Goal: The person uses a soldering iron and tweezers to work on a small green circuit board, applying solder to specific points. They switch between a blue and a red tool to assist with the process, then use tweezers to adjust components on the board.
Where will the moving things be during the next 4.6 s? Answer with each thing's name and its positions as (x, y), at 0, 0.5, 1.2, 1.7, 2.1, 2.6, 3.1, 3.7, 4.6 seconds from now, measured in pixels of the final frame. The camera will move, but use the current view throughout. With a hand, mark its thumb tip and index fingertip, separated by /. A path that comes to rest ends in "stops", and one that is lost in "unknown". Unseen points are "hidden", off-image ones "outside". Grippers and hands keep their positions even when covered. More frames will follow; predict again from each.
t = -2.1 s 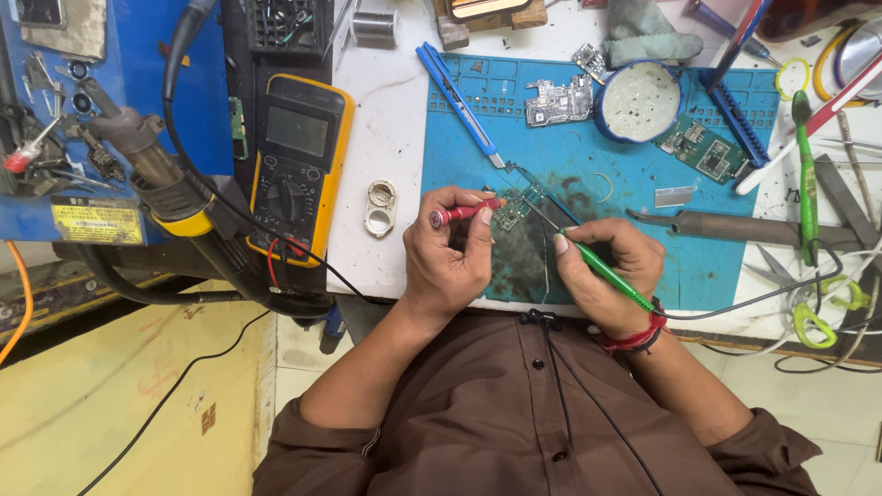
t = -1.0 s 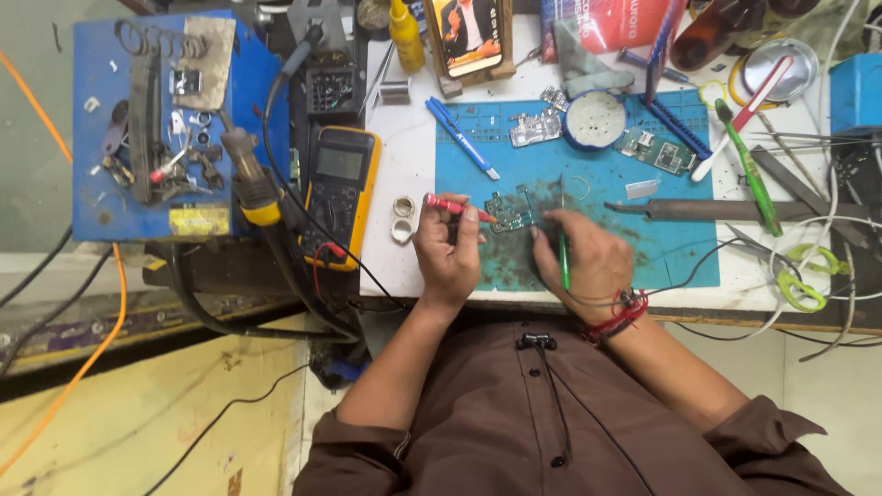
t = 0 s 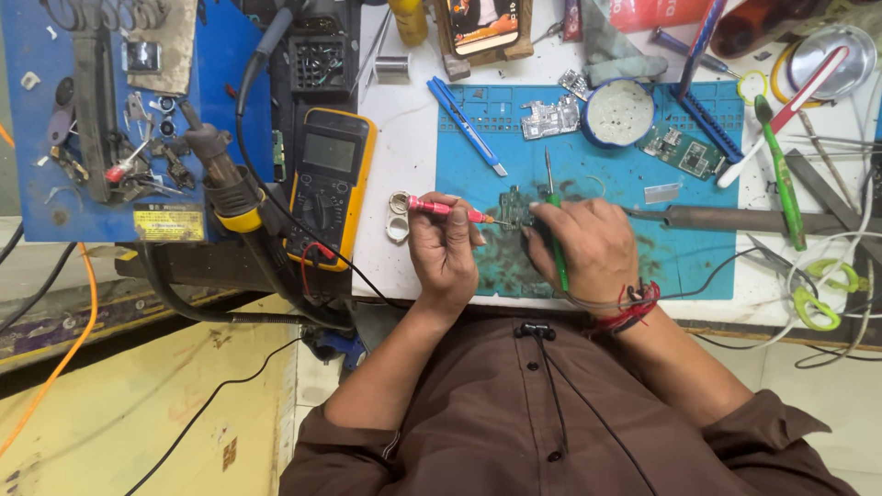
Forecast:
red precision screwdriver: (453, 212) (455, 209) (474, 193) stops
green soldering iron: (557, 231) (599, 220) (591, 241) stops
small green circuit board with a long narrow arm: (515, 211) (530, 193) stops
left hand: (461, 212)/(456, 203) (471, 211)/(459, 199) (498, 190)/(480, 184) stops
right hand: (533, 234)/(536, 207) (568, 215)/(594, 178) (563, 219)/(574, 218) (559, 221)/(569, 220) (556, 220)/(567, 219) (556, 221)/(566, 218) (556, 222)/(566, 220) stops

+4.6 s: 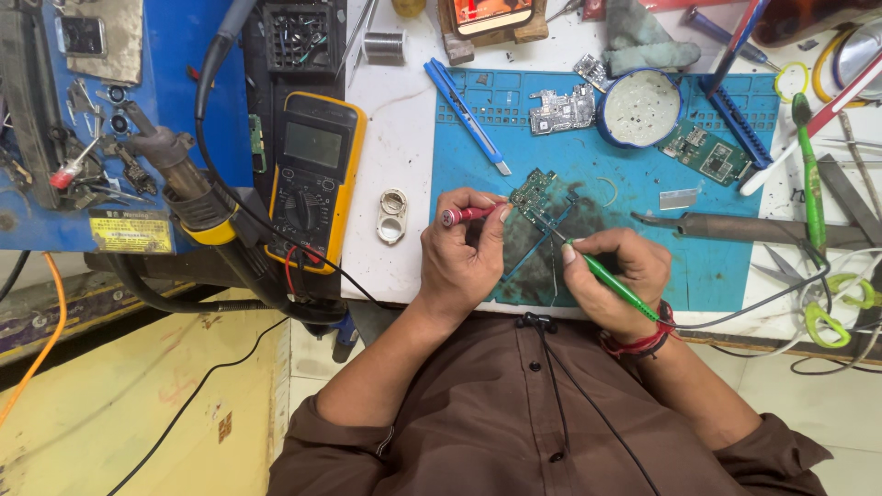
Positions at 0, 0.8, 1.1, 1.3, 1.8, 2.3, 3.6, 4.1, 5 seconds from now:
green soldering iron: (601, 270) (602, 275) (602, 277) (622, 268) (619, 273) (680, 236) (612, 276) stops
left hand: (505, 207)/(486, 201) (506, 209)/(487, 205) (505, 212)/(488, 203) (507, 215)/(498, 199) (520, 217)/(510, 211) stops
right hand: (568, 248)/(582, 248) (570, 247)/(584, 249) (573, 252)/(585, 254) (590, 245)/(601, 239) (592, 250)/(602, 240) (640, 212)/(657, 225) (582, 253)/(594, 251) stops

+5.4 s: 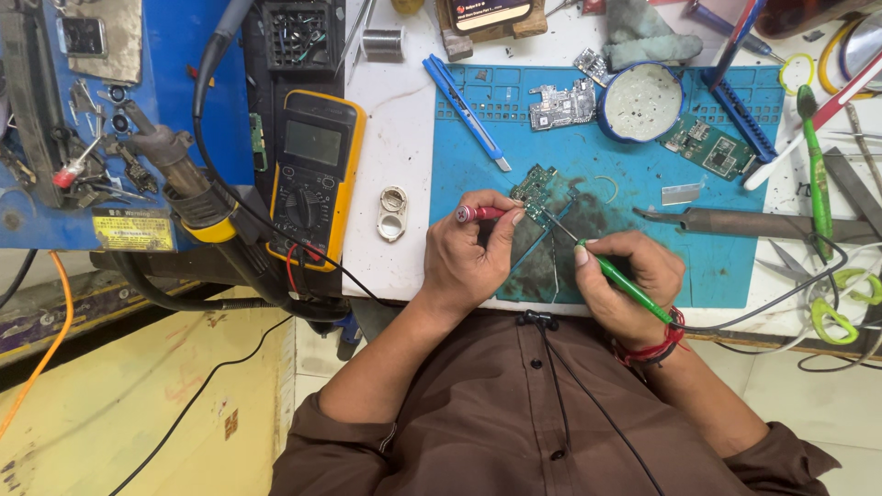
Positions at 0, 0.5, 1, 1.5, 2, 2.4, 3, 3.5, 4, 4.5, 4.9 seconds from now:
green soldering iron: (612, 271) (613, 271) (613, 271) (612, 270) (612, 270) (612, 272) (612, 272) (612, 272) (611, 272) (612, 272) (635, 268)
right hand: (582, 247)/(594, 245) (584, 247)/(595, 245) (584, 247)/(596, 245) (583, 247)/(595, 245) (583, 247)/(594, 245) (582, 247)/(594, 245) (582, 248)/(594, 246) (582, 246)/(594, 246) (581, 248)/(593, 247) (583, 250)/(594, 248) (605, 243)/(617, 240)

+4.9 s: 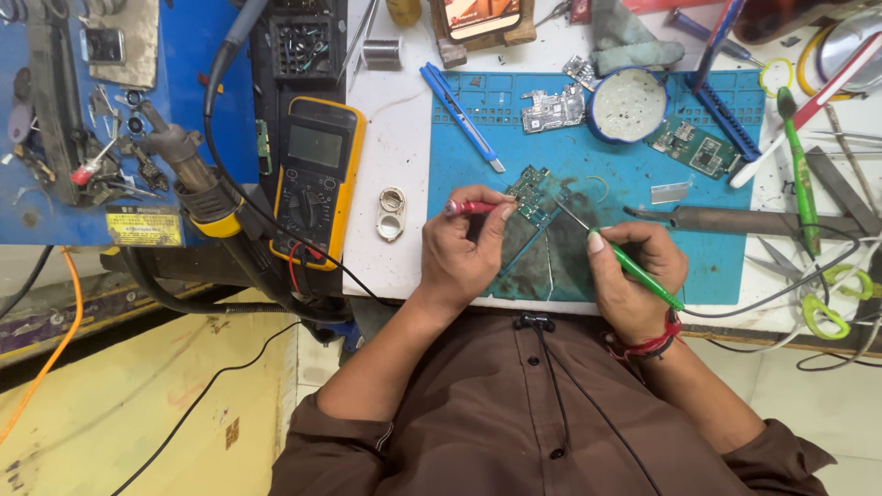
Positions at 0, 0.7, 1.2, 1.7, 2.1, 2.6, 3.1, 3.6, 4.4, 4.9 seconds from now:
red precision screwdriver: (481, 207) (578, 109) (571, 103) (476, 183) (487, 209) stops
green soldering iron: (624, 260) (610, 273) (609, 272) (615, 268) (612, 266) stops
left hand: (508, 205)/(501, 199) (604, 117)/(596, 103) (596, 112)/(585, 100) (498, 184)/(493, 174) (514, 208)/(507, 200) stops
right hand: (595, 237)/(607, 234) (579, 249)/(589, 246) (580, 250)/(589, 247) (587, 244)/(597, 244) (582, 242)/(594, 241) (577, 242)/(588, 240) stops

